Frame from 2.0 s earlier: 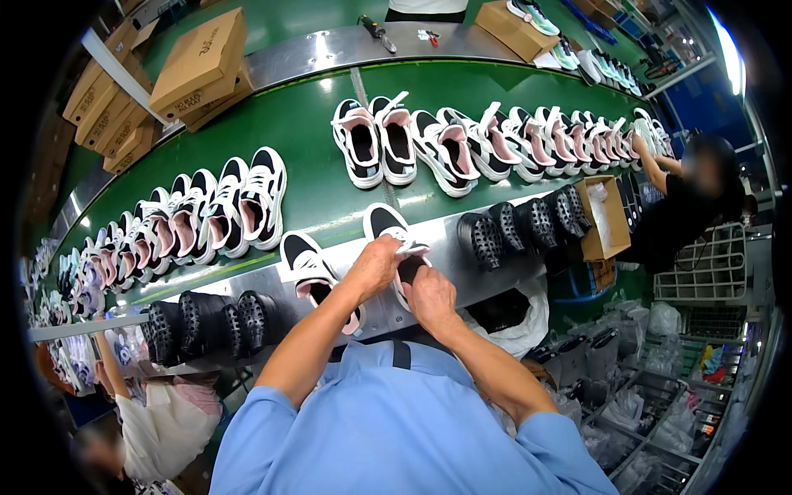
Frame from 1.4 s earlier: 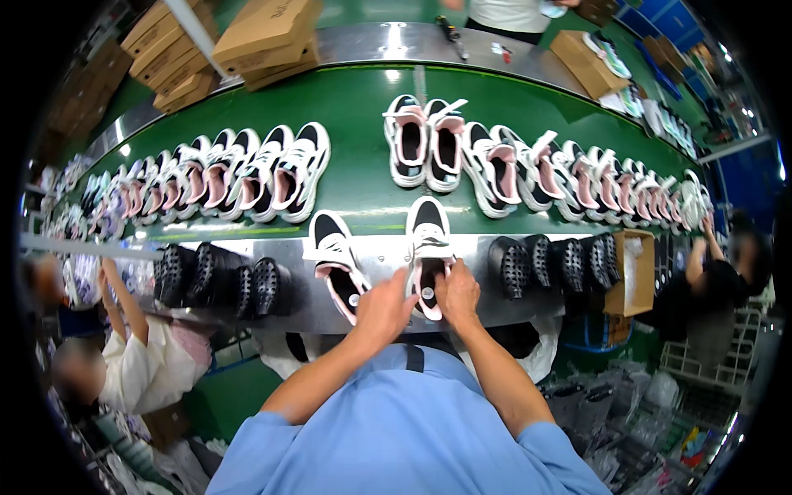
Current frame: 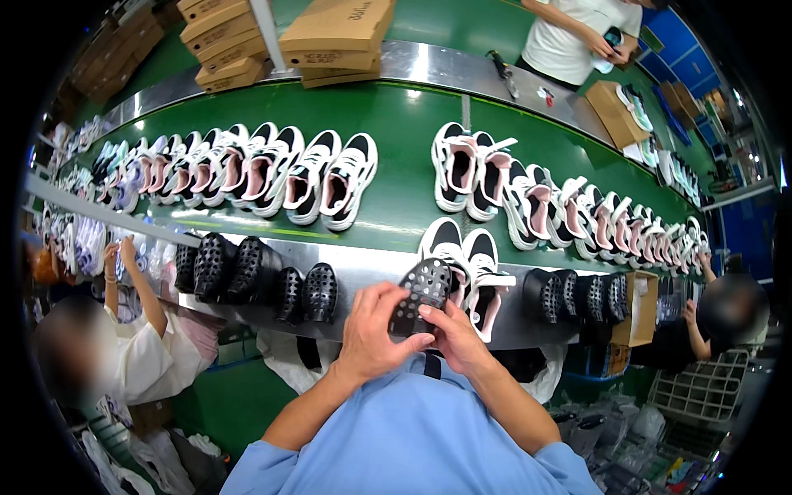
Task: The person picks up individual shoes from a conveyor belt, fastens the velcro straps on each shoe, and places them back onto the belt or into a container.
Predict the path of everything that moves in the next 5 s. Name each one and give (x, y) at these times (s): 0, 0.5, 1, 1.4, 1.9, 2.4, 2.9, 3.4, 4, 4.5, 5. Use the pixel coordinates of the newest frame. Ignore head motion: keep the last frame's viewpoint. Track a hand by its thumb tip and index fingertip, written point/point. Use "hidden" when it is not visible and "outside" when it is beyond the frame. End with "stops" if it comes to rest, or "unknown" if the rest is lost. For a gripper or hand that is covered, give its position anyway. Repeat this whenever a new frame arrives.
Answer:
black and white sneaker: (443, 254) (443, 254) (486, 277) (459, 282) (446, 273) (449, 275) (463, 274) (456, 286) (467, 295) (463, 318) (462, 314)
black perforated shoe insert: (420, 298) (451, 323) (457, 302) (451, 304) (437, 292) hidden hidden hidden hidden hidden hidden
left hand: (423, 335)/(406, 289) (447, 288)/(439, 280) (442, 273)/(442, 269) (432, 276)/(436, 273) (433, 308)/(413, 267) (418, 295)/(412, 275) (452, 299)/(456, 288) (437, 328)/(436, 299) (422, 324)/(427, 290) (428, 317)/(455, 282) (426, 326)/(431, 291)
right hand: (424, 304)/(421, 298) (455, 345)/(478, 331) (467, 323)/(482, 321) (462, 319)/(472, 317) (443, 297)/(463, 290) (439, 301)/(431, 293) (490, 260)/(477, 273) (476, 274)/(470, 272) (489, 300)/(486, 297) (471, 315)/(473, 312) (482, 284)/(491, 277)

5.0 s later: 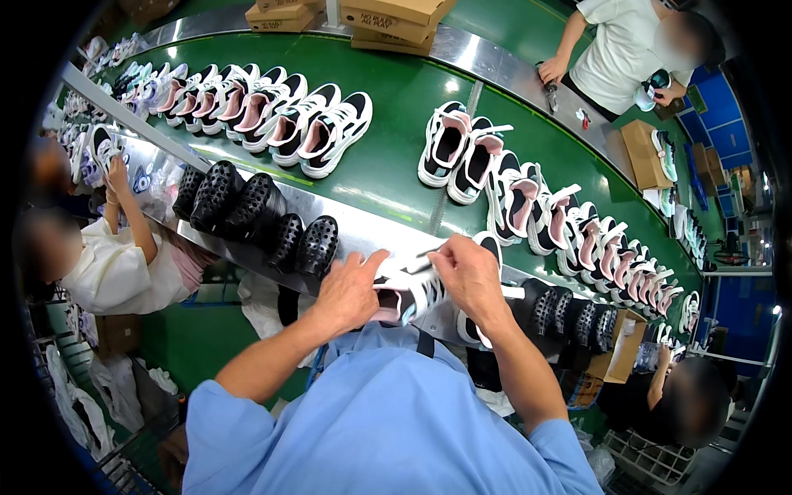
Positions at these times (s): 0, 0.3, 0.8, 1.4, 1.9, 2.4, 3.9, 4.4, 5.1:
black and white sneaker: (408, 287) (409, 252) (393, 299) (397, 249) (397, 249) (397, 249) (397, 249) (397, 249) (402, 254)
black and white sneaker: (483, 285) (483, 285) (483, 285) (542, 284) (528, 293) (549, 292) (514, 290) (501, 286) (479, 278)
left hand: (368, 289)/(383, 255) (391, 285)/(385, 268) (401, 277)/(403, 268) (404, 290)/(403, 279) (467, 279)/(459, 278) (481, 311)/(494, 299) (459, 290)/(448, 297) (460, 287)/(452, 297) (427, 330)/(439, 310)
right hand: (432, 257)/(445, 253) (401, 285)/(412, 272) (404, 288)/(418, 287) (486, 317)/(495, 317) (484, 292)/(490, 284) (477, 312)/(489, 307) (489, 292)/(489, 303) (468, 299)/(463, 307) (484, 282)/(495, 259)

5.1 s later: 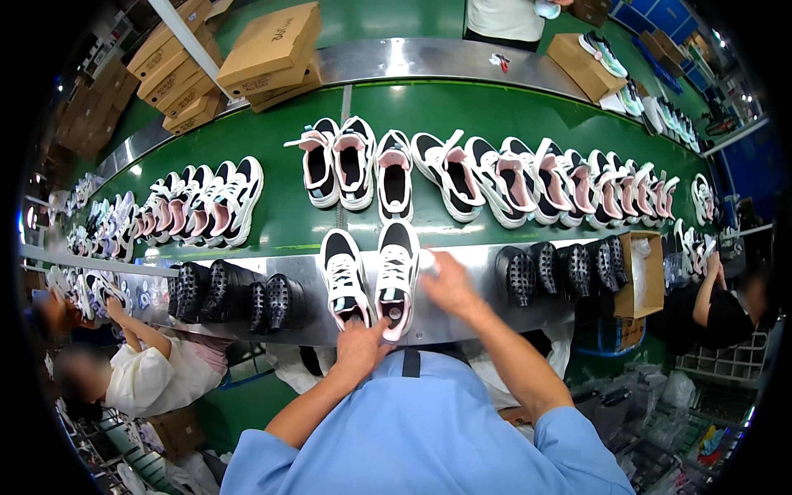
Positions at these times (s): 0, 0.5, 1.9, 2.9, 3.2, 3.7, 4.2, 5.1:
black and white sneaker: (345, 278) (300, 266) (270, 193) (262, 193) stops
black and white sneaker: (396, 277) (352, 260) (310, 189) (297, 189) stops
black and white sneaker: (319, 163) (319, 163) (357, 217) (381, 258) stops
black and white sneaker: (355, 163) (355, 163) (412, 198) (433, 271) (433, 271) (446, 261) (453, 265) (449, 260)
black and white sneaker: (394, 174) (395, 176) (424, 156) stops
black and white sneaker: (448, 177) (433, 176) (463, 166) stops
black perforated shoe insert: hidden hidden hidden (607, 274) (516, 290) (459, 289) hidden hidden
left hand: (380, 344)/(384, 321) (342, 337)/(337, 324) (286, 242)/(289, 217) (412, 266)/(410, 260) (428, 260)/(421, 257) (455, 285)/(454, 263) (439, 304)/(432, 270) (212, 312)/(189, 310)
right hand: (422, 277)/(427, 248) (417, 223)/(410, 189) (399, 280)/(404, 256) (603, 288)/(619, 294) (527, 313)/(545, 317) (460, 297)/(472, 290) (463, 279)/(474, 276) (440, 302)/(450, 303)

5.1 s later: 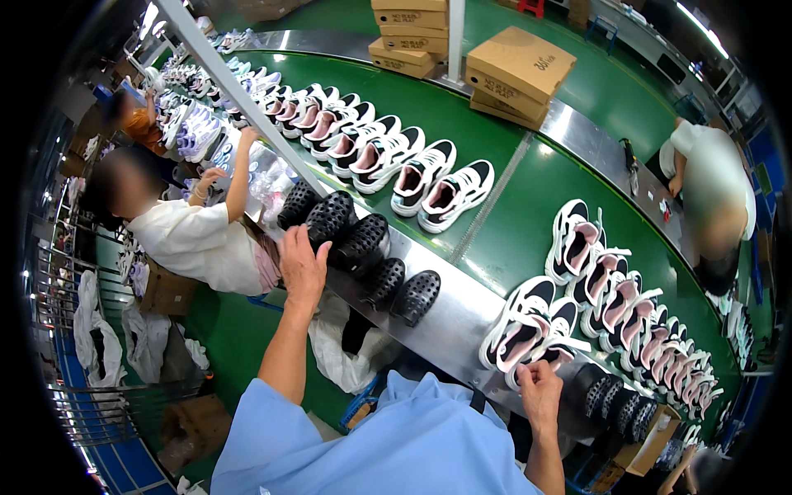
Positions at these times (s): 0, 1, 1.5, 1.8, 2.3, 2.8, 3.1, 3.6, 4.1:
black and white sneaker: (517, 324) (537, 319) (518, 325) (517, 323) (497, 315) (492, 212) (488, 197) stops
black and white sneaker: (551, 340) (569, 351) (569, 351) (569, 351) (530, 332) (515, 246) (511, 228) stops
black and white sneaker: (570, 241) (570, 241) (570, 241) (570, 241) (570, 241) (570, 241) (570, 241) (556, 282) (552, 337)
black and white sneaker: (594, 275) (594, 275) (594, 275) (594, 275) (594, 275) (594, 275) (594, 275) (585, 305) (561, 342)
black and white sneaker: (614, 304) (614, 304) (614, 304) (614, 304) (614, 304) (605, 290) (616, 278) (606, 273) (606, 273)
black and white sneaker: (635, 323) (635, 323) (635, 323) (635, 323) (635, 323) (628, 306) (632, 311) (626, 311) (626, 311)
black perforated shoe insert: (328, 218) (512, 376) (519, 341) hidden hidden hidden hidden hidden hidden
left hand: (318, 241)/(298, 223) (518, 340)/(512, 314) (531, 324)/(523, 322) (527, 326)/(523, 319) (502, 396)/(512, 371) (490, 272)/(499, 261) (532, 277)/(550, 266) (535, 320)/(549, 314) (543, 329)/(543, 323)
right hand: (521, 368)/(525, 373) (513, 397)/(531, 401) (520, 356)/(536, 342) (511, 345)/(523, 339) (525, 371)/(534, 356) (589, 318)/(603, 315) (592, 310)/(614, 293) (566, 332)/(570, 331) (631, 424)/(642, 430)

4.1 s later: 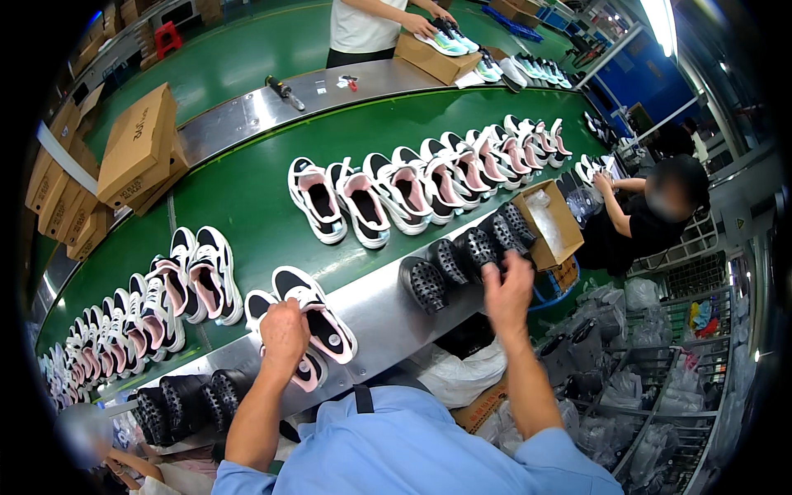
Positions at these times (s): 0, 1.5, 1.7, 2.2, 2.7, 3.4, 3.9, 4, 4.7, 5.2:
black and white sneaker: (280, 339) (280, 339) (280, 339) (324, 305) (342, 296) (342, 296) (333, 294) (339, 298) (338, 308) (344, 304)
black and white sneaker: (314, 313) (351, 302) (351, 298) (356, 294) (342, 302) (371, 299) stops
black perforated shoe insert: (505, 238) (365, 312) hidden hidden hidden hidden hidden hidden hidden hidden
black perforated shoe insert: (153, 416) (153, 416) (153, 416) (153, 416) (164, 410) (332, 365) (371, 325) (368, 318) hidden hidden
left hand: (301, 316)/(295, 312) (368, 329)/(330, 284) (362, 313)/(330, 290) (345, 344)/(342, 343) (176, 430)/(158, 435) (322, 336)/(317, 322) (348, 305)/(342, 296) (357, 306)/(355, 300) (350, 340)/(322, 321) (345, 334)/(331, 316)
right hand: (485, 268)/(507, 255) (380, 320)/(391, 298) (368, 307)/(381, 297) (369, 304)/(382, 296) (352, 346)/(362, 343) (342, 372)/(348, 347) (391, 339)/(404, 328) (370, 330)/(381, 320) (348, 319)/(330, 304) (352, 302)/(348, 302)

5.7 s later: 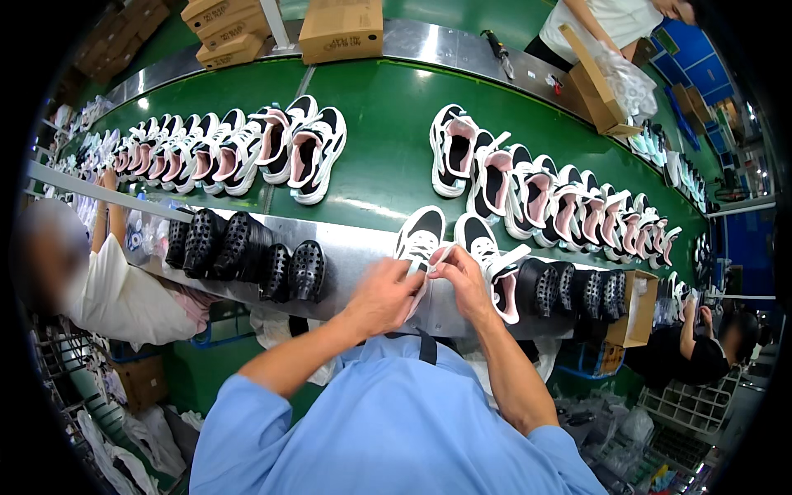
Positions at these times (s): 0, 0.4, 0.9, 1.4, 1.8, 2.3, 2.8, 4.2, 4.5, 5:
black and white sneaker: (417, 251) (420, 286) (418, 306) (414, 305) (383, 253) stops
black and white sneaker: (489, 265) (489, 265) (489, 265) (489, 265) (496, 267) (487, 276) (500, 274) (514, 280) (501, 279) (499, 277)
left hand: (414, 299)/(418, 280) (391, 313)/(393, 288) (388, 311)/(417, 275) (386, 309)/(401, 272) (437, 318)/(427, 301) (448, 290)/(445, 270) (461, 301)/(471, 289) (458, 295)/(449, 296) (441, 289)/(441, 293) (450, 292)/(450, 299)
right hand: (441, 261)/(437, 259) (442, 291)/(442, 287) (431, 315)/(436, 311) (429, 301)/(445, 300) (494, 307)/(520, 287) (478, 299)/(471, 290) (461, 302)/(469, 306) (481, 263)/(479, 272) (472, 284)/(474, 295) (462, 295)/(464, 307)

